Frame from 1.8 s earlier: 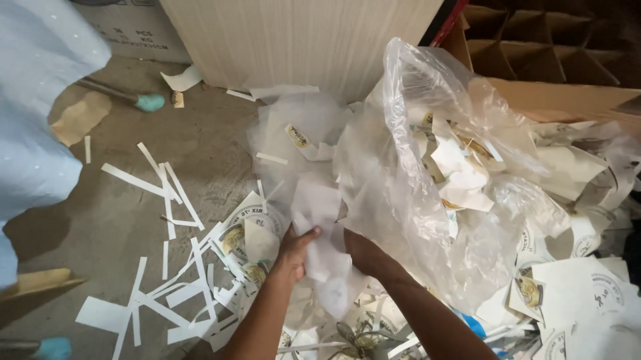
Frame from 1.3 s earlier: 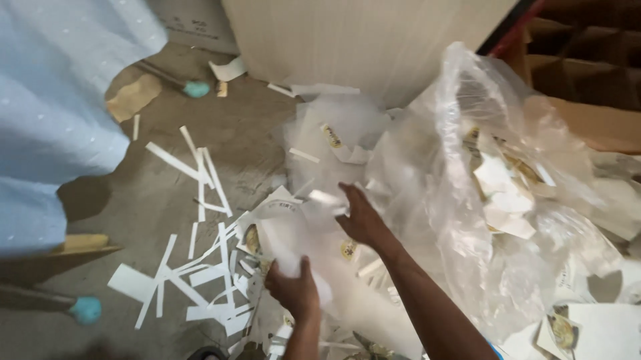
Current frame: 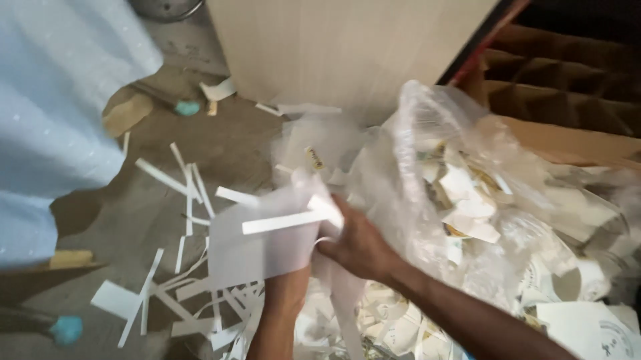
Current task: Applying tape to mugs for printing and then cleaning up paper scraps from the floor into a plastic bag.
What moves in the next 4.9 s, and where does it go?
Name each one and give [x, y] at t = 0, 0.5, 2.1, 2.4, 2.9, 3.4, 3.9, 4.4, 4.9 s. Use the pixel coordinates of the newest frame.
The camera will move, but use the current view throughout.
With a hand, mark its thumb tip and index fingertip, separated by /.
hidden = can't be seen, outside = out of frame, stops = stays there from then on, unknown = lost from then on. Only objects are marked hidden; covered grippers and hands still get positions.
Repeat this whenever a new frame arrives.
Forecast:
clear plastic bag: [446, 205] [446, 205] [426, 199] [436, 189] [377, 148] [393, 159] [430, 182] [370, 174] [370, 174]
bunch of translucent sheets and strips: [280, 235] [598, 108] [425, 165] [425, 165] hidden hidden hidden hidden hidden
left hand: [312, 225]/[312, 206] outside [419, 81]/[448, 58] [413, 55]/[441, 5] outside [391, 69]/[394, 36] [446, 170]/[462, 144] [295, 299]/[293, 298] [342, 274]/[316, 256]
right hand: [317, 249]/[316, 197] outside/[640, 125] [456, 193]/[464, 173] [424, 222]/[440, 172] [478, 185]/[483, 161] [413, 313]/[410, 305] outside [388, 341]/[362, 318] [404, 319]/[411, 275]

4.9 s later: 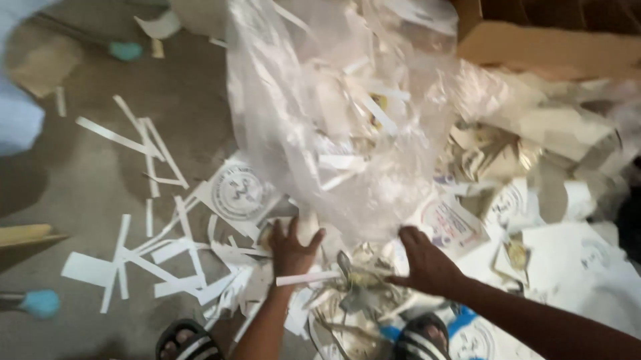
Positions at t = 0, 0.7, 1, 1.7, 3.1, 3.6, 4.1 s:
large bunch of paper scraps and strips: [346, 265] [336, 256] [331, 256] [447, 259] outside outside outside
tangle of gray and blue tape: [363, 285] [363, 285] [361, 296] [457, 318] outside [540, 289] [636, 291]
left hand: [322, 237]/[295, 218] [361, 270]/[348, 245] [358, 266]/[356, 262] [462, 279]/[469, 250] outside outside [510, 122]/[511, 119]
right hand: [388, 280]/[396, 235] [366, 283]/[342, 246] [363, 273]/[352, 251] [463, 257]/[461, 241] [547, 288]/[548, 220] [575, 248]/[578, 239] outside

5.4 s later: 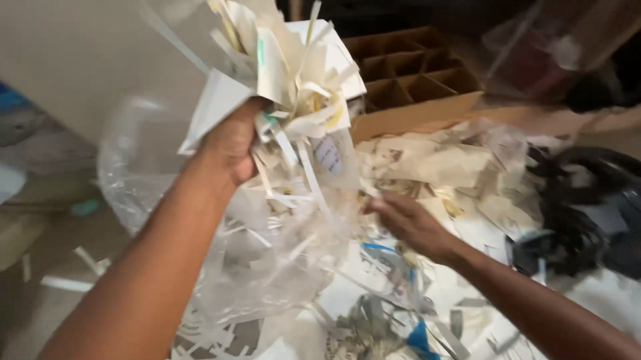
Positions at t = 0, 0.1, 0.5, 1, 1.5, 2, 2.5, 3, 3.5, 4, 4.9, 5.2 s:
large bunch of paper scraps and strips: [285, 90] [281, 99] [229, 136] [241, 134] [252, 174] [247, 194] [256, 211] stops
crumpled bunch of printed paper: hidden hidden hidden hidden [376, 207] [376, 207] [376, 207] [403, 212] [380, 217] [394, 211] [442, 106] [295, 75]
left hand: [280, 100]/[297, 100] [267, 104]/[285, 108] [221, 138]/[245, 134] [220, 136]/[234, 125] [241, 176]/[229, 155] [235, 247]/[227, 184] [272, 235]/[267, 213] [375, 244]/[379, 227] [375, 245]/[362, 228] [376, 237]/[368, 216] [443, 164]/[426, 122] [302, 119]/[290, 105]
right hand: [374, 209]/[362, 213] [388, 201]/[377, 206] [433, 171]/[430, 173] unknown

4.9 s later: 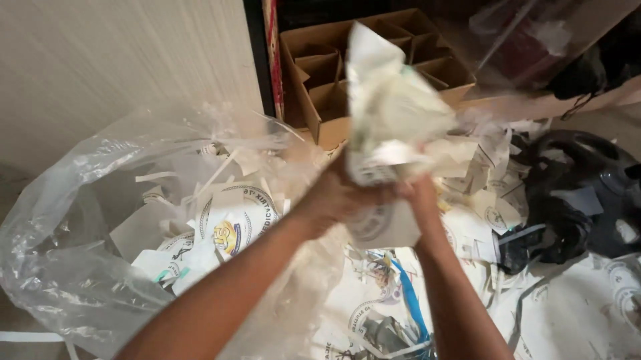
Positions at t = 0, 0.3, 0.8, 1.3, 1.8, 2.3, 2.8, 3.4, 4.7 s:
clear plastic bag: [170, 240] [170, 240] [191, 238] [190, 240] [185, 247] [180, 241] stops
crumpled bunch of printed paper: [391, 135] [218, 121] [219, 220] [203, 242] [196, 256] stops
handful of logo paper cutouts: hidden hidden hidden hidden hidden hidden hidden [375, 211] [367, 197]
left hand: [401, 195]/[385, 137] [244, 156]/[235, 135] [224, 233]/[226, 207] [239, 237]/[239, 205] [276, 190]/[271, 184] [220, 181]/[218, 172] [365, 299]/[368, 285] [275, 240]/[276, 231] [335, 222]/[316, 193]
right hand: [392, 165]/[394, 145] [251, 186]/[257, 135] [314, 183]/[313, 189] [323, 160]/[323, 174] [303, 167]/[302, 177] [312, 169]/[304, 169] [327, 268]/[329, 238] [363, 243]/[365, 219] [383, 182]/[387, 172]

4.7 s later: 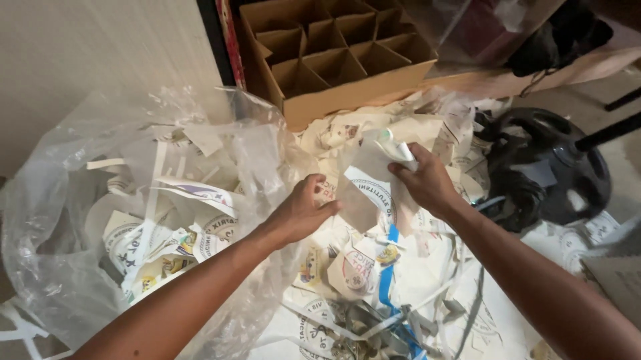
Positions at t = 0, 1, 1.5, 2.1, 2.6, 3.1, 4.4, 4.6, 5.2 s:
handful of logo paper cutouts: [376, 180] [351, 173] [212, 194] [198, 237] [198, 237] [198, 237] hidden hidden hidden
medicine seal paper with scraps: hidden hidden hidden [384, 237] [370, 242] [390, 242] [232, 193] [190, 214] [117, 258]
left hand: [342, 204]/[321, 176] [325, 168]/[327, 141] [177, 194]/[201, 165] [291, 182]/[288, 140] [380, 243]/[374, 222] [380, 225]/[374, 207] [213, 168]/[237, 158] [202, 198]/[215, 187] [278, 179]/[277, 173]
right hand: [391, 166]/[395, 155] [398, 190]/[393, 168] [417, 199]/[435, 201] [387, 283]/[360, 246] [367, 263]/[364, 261] [379, 210]/[379, 204] [379, 202]/[362, 185] [366, 224]/[360, 209] [380, 237]/[379, 206]

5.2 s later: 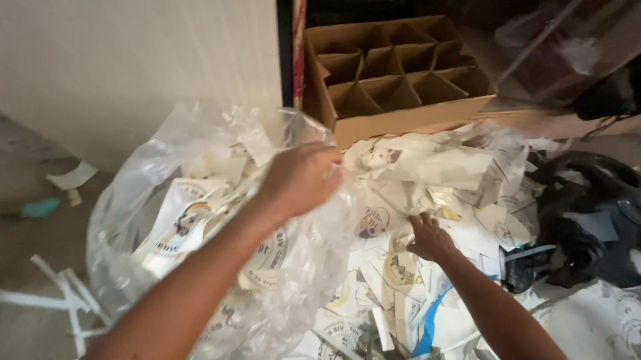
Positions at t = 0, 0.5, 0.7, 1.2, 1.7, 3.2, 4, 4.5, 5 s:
heart service logo sheets: [373, 220] [390, 214] [397, 212] [413, 207] [421, 167] [436, 151] [446, 168] [450, 169] [419, 158]
left hand: [341, 170]/[339, 165] [431, 207]/[427, 206] [422, 204]/[414, 202] [412, 211]/[408, 189] [435, 167]/[404, 145] [371, 159]/[370, 140] [399, 162]/[411, 155] [408, 183]/[407, 163] [406, 167]/[389, 174]
right hand: [408, 249]/[411, 220] [398, 266]/[401, 220] [401, 261]/[413, 214] [427, 224]/[424, 211] [438, 212]/[437, 187] [529, 168]/[518, 165] [483, 169]/[478, 173] [459, 186]/[465, 172] [433, 200]/[468, 160]

